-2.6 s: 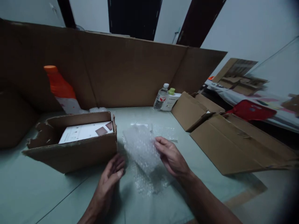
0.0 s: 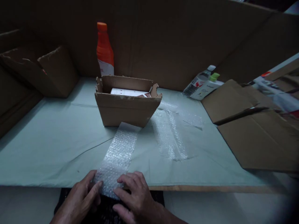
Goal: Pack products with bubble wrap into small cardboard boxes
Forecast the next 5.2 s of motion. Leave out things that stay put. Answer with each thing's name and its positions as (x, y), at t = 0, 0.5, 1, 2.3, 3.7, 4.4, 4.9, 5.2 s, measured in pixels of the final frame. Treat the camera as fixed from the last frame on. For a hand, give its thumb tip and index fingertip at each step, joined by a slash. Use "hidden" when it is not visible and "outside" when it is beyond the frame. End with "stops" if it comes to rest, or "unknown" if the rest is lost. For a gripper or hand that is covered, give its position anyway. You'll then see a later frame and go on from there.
narrow bubble wrap strip: (118, 159) (119, 155) (119, 152) (113, 163) (105, 83) (107, 92) (105, 81) (105, 81)
left hand: (105, 178)/(104, 178) (94, 195)/(104, 179) (103, 178)/(109, 166) (103, 163)/(98, 149) (105, 108)/(111, 103) (102, 108)/(105, 102) (103, 110)/(97, 99) (109, 107)/(105, 100)
right hand: (116, 205)/(115, 192) (119, 188)/(114, 186) (120, 181)/(117, 176) (121, 169)/(117, 166) (108, 78)/(112, 80) (105, 87)/(106, 87) (177, 82)/(175, 81) (144, 110)/(146, 102)

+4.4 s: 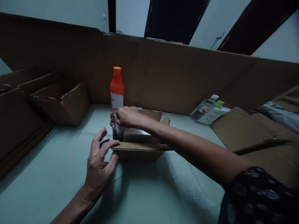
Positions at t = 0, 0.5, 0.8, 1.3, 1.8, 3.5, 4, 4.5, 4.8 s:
small cardboard box with white product carton: (139, 137) (141, 137) (136, 134) (118, 144) (58, 163) (65, 143) stops
large bubble wrap sheet: (192, 180) (192, 180) (192, 180) (192, 180) (192, 180) (192, 180) (192, 180) (194, 180) (199, 180)
bunch of bubble wrap pieces: hidden (135, 111) (135, 111) (135, 111) (135, 111) (141, 114) (162, 118) (160, 120) (160, 120)
left hand: (114, 149)/(119, 143) (115, 148)/(108, 134) (121, 143)/(115, 133) (99, 166)/(92, 155) (42, 208)/(27, 194) unknown
right hand: (116, 122)/(117, 121) (191, 124)/(187, 121) (156, 145)/(155, 135) (148, 160)/(147, 141) (103, 150)/(96, 135) (126, 122)/(127, 119) (160, 128)/(158, 125) (185, 188)/(185, 177) (177, 188)/(175, 185)

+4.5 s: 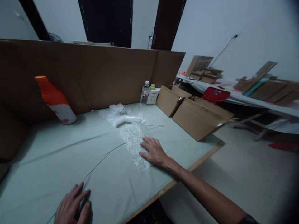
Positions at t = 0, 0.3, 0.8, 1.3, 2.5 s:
large bubble wrap sheet: (136, 144) (138, 143) (131, 161) (131, 160) (135, 167)
left hand: (85, 203)/(88, 191) (84, 204)/(86, 194) (90, 202)/(91, 191) (122, 171)/(123, 170) (117, 178)/(123, 171)
right hand: (140, 154)/(140, 146) (135, 158)/(134, 156) (142, 149)/(143, 145) (139, 148)/(139, 146) (152, 169)/(150, 161)

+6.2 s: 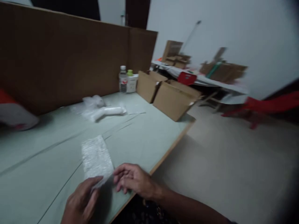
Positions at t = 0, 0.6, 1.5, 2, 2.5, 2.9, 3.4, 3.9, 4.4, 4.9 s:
large bubble wrap sheet: (97, 161) (96, 162) hidden hidden (101, 174) (97, 169) (98, 166) (91, 183) (101, 168) (106, 165)
small cardboard box with purple-and-white packs: (176, 100) (176, 100) (176, 100) (161, 114) (60, 126) (57, 125) stops
left hand: (97, 186)/(98, 182) (91, 178)/(91, 168) unknown
right hand: (118, 184)/(112, 176) (113, 170)/(105, 162) (160, 102)/(162, 92) (164, 103)/(165, 106) (66, 120)/(72, 123) (108, 162)/(102, 157) (107, 184)/(101, 172) (102, 156)/(97, 150) (123, 149)/(118, 144) (102, 184)/(91, 169)

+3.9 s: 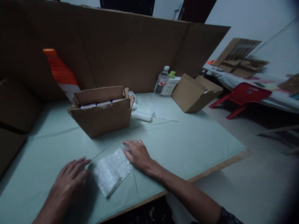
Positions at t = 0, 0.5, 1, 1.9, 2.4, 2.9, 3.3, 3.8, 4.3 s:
large bubble wrap sheet: (112, 170) (124, 162) (128, 161) (130, 166) (107, 94) (106, 103) (107, 102) (104, 102) (104, 102)
small cardboard box with purple-and-white packs: (103, 113) (103, 113) (103, 113) (103, 113) (103, 113) (103, 113) (103, 113) (105, 110) (87, 115)
left hand: (86, 176)/(92, 174) (105, 177)/(98, 181) (121, 176)/(121, 156) (104, 163)/(109, 157) (79, 95)/(83, 97) (83, 109)/(86, 106) (101, 99)/(91, 105) (87, 118)/(82, 111) (75, 137)/(69, 130)
right hand: (125, 151)/(123, 143) (147, 154)/(143, 146) (120, 176)/(115, 158) (149, 153)/(143, 148) (125, 83)/(119, 85) (126, 97)/(126, 99) (113, 96)/(120, 102) (126, 110)/(126, 102) (111, 113)/(111, 101)

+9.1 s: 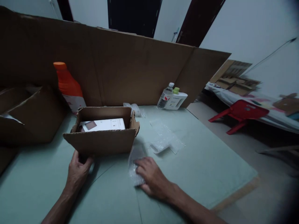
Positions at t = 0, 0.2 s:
loosely rolled bubble wrap piece: (137, 165) (127, 185)
right hand: (142, 181)/(137, 175) (124, 222)/(124, 193)

